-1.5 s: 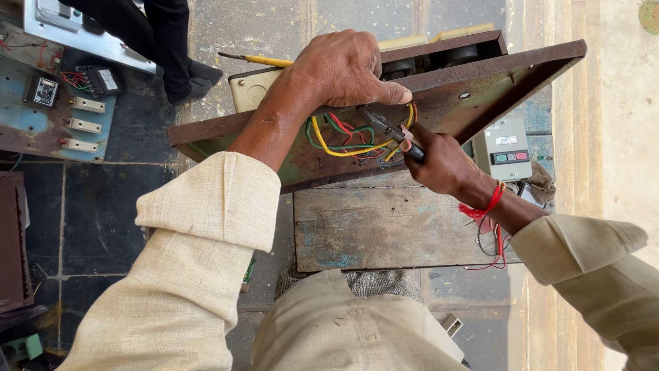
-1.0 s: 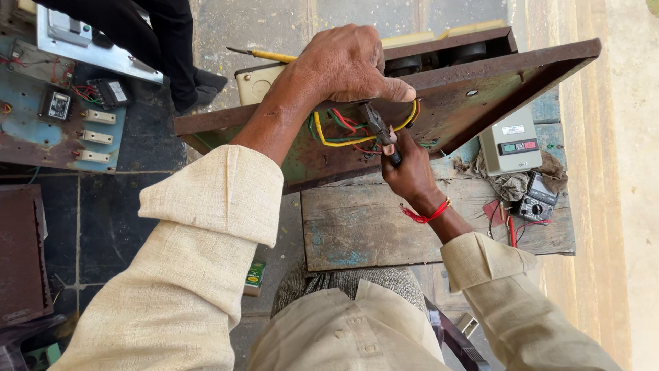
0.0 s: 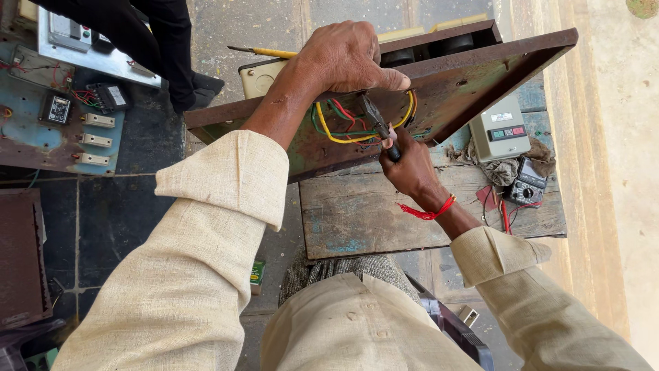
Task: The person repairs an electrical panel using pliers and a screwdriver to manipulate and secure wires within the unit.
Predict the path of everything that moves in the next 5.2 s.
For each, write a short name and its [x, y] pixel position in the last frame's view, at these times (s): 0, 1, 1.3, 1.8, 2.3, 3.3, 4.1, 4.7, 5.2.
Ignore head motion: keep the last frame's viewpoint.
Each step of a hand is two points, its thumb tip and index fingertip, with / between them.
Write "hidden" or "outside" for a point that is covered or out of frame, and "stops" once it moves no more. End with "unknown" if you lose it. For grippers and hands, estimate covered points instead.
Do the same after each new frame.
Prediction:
rusty metal electrical panel: [389, 104] [391, 95] [390, 96] [388, 91] [388, 83] [385, 92] stops
pliers with pink and black handles: [383, 131] [399, 128] [404, 126] [400, 127] [398, 128] [406, 123] [394, 125] [377, 140] [411, 124]
right hand: [383, 141]/[391, 140] [407, 155]/[411, 128] [406, 148]/[419, 148] [408, 158]/[412, 161] [413, 158]/[409, 170] [424, 153]/[421, 153] [400, 141]/[405, 135] [385, 183]/[365, 183] [427, 147]/[429, 148]

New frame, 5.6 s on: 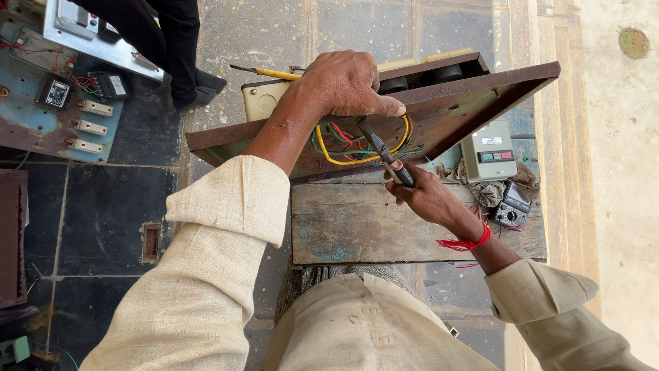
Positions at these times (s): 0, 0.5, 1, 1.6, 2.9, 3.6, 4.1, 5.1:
pliers with pink and black handles: [388, 160] [379, 165] [376, 164] [379, 169] [374, 163] [381, 168] stops
right hand: [388, 183]/[391, 183] [382, 195]/[361, 184] [386, 197]/[359, 189] [376, 202]/[372, 186] [370, 202]/[353, 188] [383, 205]/[371, 191] [392, 207]/[378, 189] [363, 192]/[367, 192]

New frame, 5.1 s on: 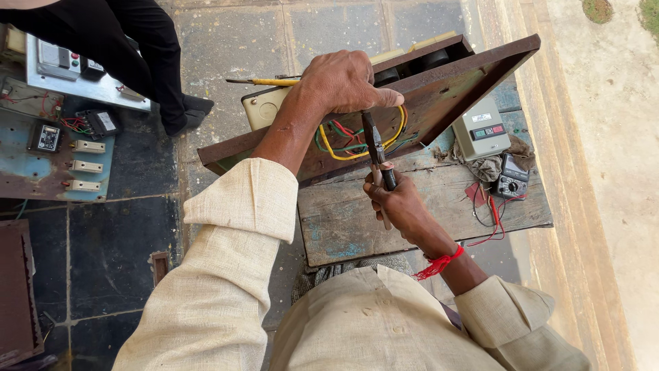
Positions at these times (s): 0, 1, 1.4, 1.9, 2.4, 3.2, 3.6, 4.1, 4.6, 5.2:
rusty metal electrical panel: [377, 109] [385, 109] [385, 112] [386, 111] [379, 111] [375, 119] [377, 112] [374, 112] [382, 108] [392, 108]
pliers with pink and black handles: [378, 159] [366, 159] [372, 162] [377, 164] [389, 168] [427, 142] [401, 156] [371, 156] [394, 158] [401, 175]
yellow screwdriver: [269, 81] [268, 90] [269, 88] [274, 89] [275, 90] [280, 96] [268, 89] [265, 86] [269, 89] [280, 83]
left hand: [400, 107]/[354, 105] [396, 113]/[349, 108] [403, 111]/[357, 110] [407, 113]/[362, 111] [408, 115]/[363, 113] [406, 106]/[373, 113] [392, 125]/[355, 116] [378, 116]/[345, 110] [373, 128]/[354, 110] [369, 150]/[363, 127]
right hand: [366, 186]/[369, 186] [357, 175]/[362, 161] [361, 185]/[360, 174] [366, 186]/[366, 181] [385, 200]/[385, 198] [449, 160]/[469, 174] [416, 186]/[409, 187] [373, 176]/[378, 156] [401, 180]/[397, 161] [401, 180]/[403, 164]

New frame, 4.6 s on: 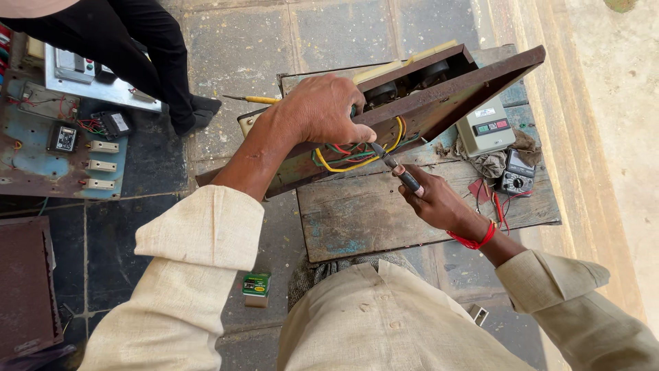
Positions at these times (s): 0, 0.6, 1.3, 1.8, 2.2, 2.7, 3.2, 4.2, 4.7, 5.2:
rusty metal electrical panel: [379, 118] [388, 120] [395, 122] [398, 125] [394, 126] [396, 132] [399, 132] [406, 117] stops
pliers with pink and black handles: [394, 166] [402, 183] [417, 193] [419, 196] [416, 199] [408, 201] [405, 201] [390, 180] stops
yellow screwdriver: [261, 100] [271, 95] [289, 93] [295, 96] [291, 102] [285, 96] [282, 102] [260, 91] stops
left hand: [367, 141]/[350, 120] [362, 164]/[357, 140] [365, 173]/[356, 152] [378, 181]/[359, 156] [383, 141]/[384, 136] [378, 143]/[378, 142] [372, 142]/[382, 138] [343, 126]/[378, 120] [342, 120]/[376, 116] [342, 117]/[379, 112]
right hand: [401, 190]/[398, 169] [402, 189]/[405, 171] [406, 196]/[416, 192] [406, 197]/[407, 181] [407, 198]/[412, 188] [403, 217]/[398, 219] [399, 217]/[399, 218] [386, 210]/[385, 219] [388, 211]/[384, 214] [393, 206]/[373, 209]

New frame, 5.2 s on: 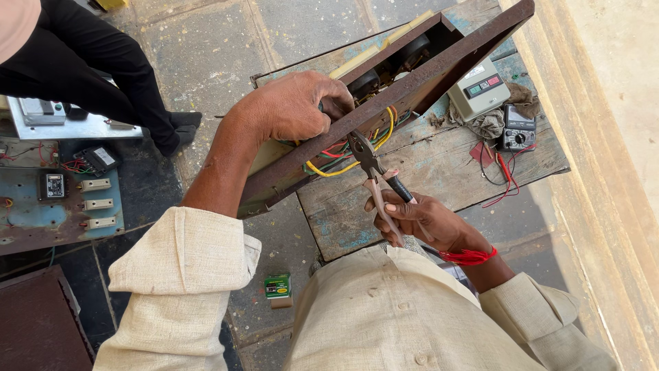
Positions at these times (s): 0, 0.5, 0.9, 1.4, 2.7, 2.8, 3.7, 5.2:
rusty metal electrical panel: [376, 107] [372, 106] [374, 107] [375, 105] [374, 103] [374, 105] [372, 103] [359, 106]
yellow screwdriver: [220, 116] hidden hidden hidden hidden [221, 113] [235, 106] [225, 102]
left hand: [312, 126]/[351, 110] [311, 125]/[346, 108] [313, 124]/[344, 109] [311, 126]/[343, 106] [311, 122]/[345, 104] [321, 125]/[344, 104] [348, 128]/[341, 100] [338, 118]/[335, 92]
right hand: [386, 204]/[368, 210] [374, 205]/[371, 191] [376, 205]/[370, 195] [376, 212]/[364, 202] [394, 211]/[362, 186] [392, 212]/[360, 188] [402, 213]/[362, 197] [400, 204]/[389, 178]

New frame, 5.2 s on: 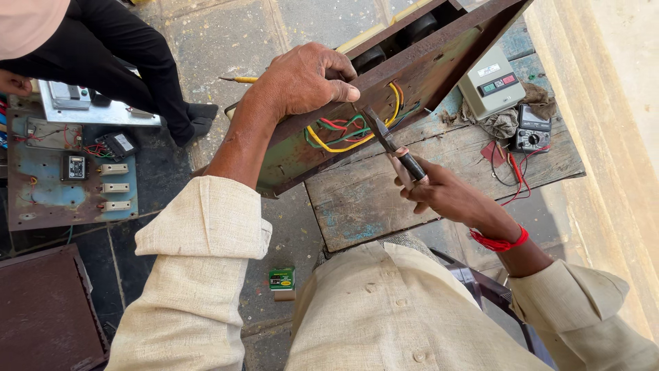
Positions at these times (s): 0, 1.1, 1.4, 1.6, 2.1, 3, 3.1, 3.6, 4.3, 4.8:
pliers with pink and black handles: [393, 150] [389, 140] [387, 141] [386, 141] [375, 146] [368, 151] [367, 150] [366, 151] [379, 157] [377, 147]
right hand: [411, 192]/[400, 168] [410, 182]/[422, 140] [401, 182]/[416, 152] [398, 181]/[412, 153] [372, 190]/[373, 179] [362, 185]/[376, 160] [359, 192]/[366, 171] [363, 201]/[359, 182] [388, 201]/[376, 186] [387, 193]/[380, 178]

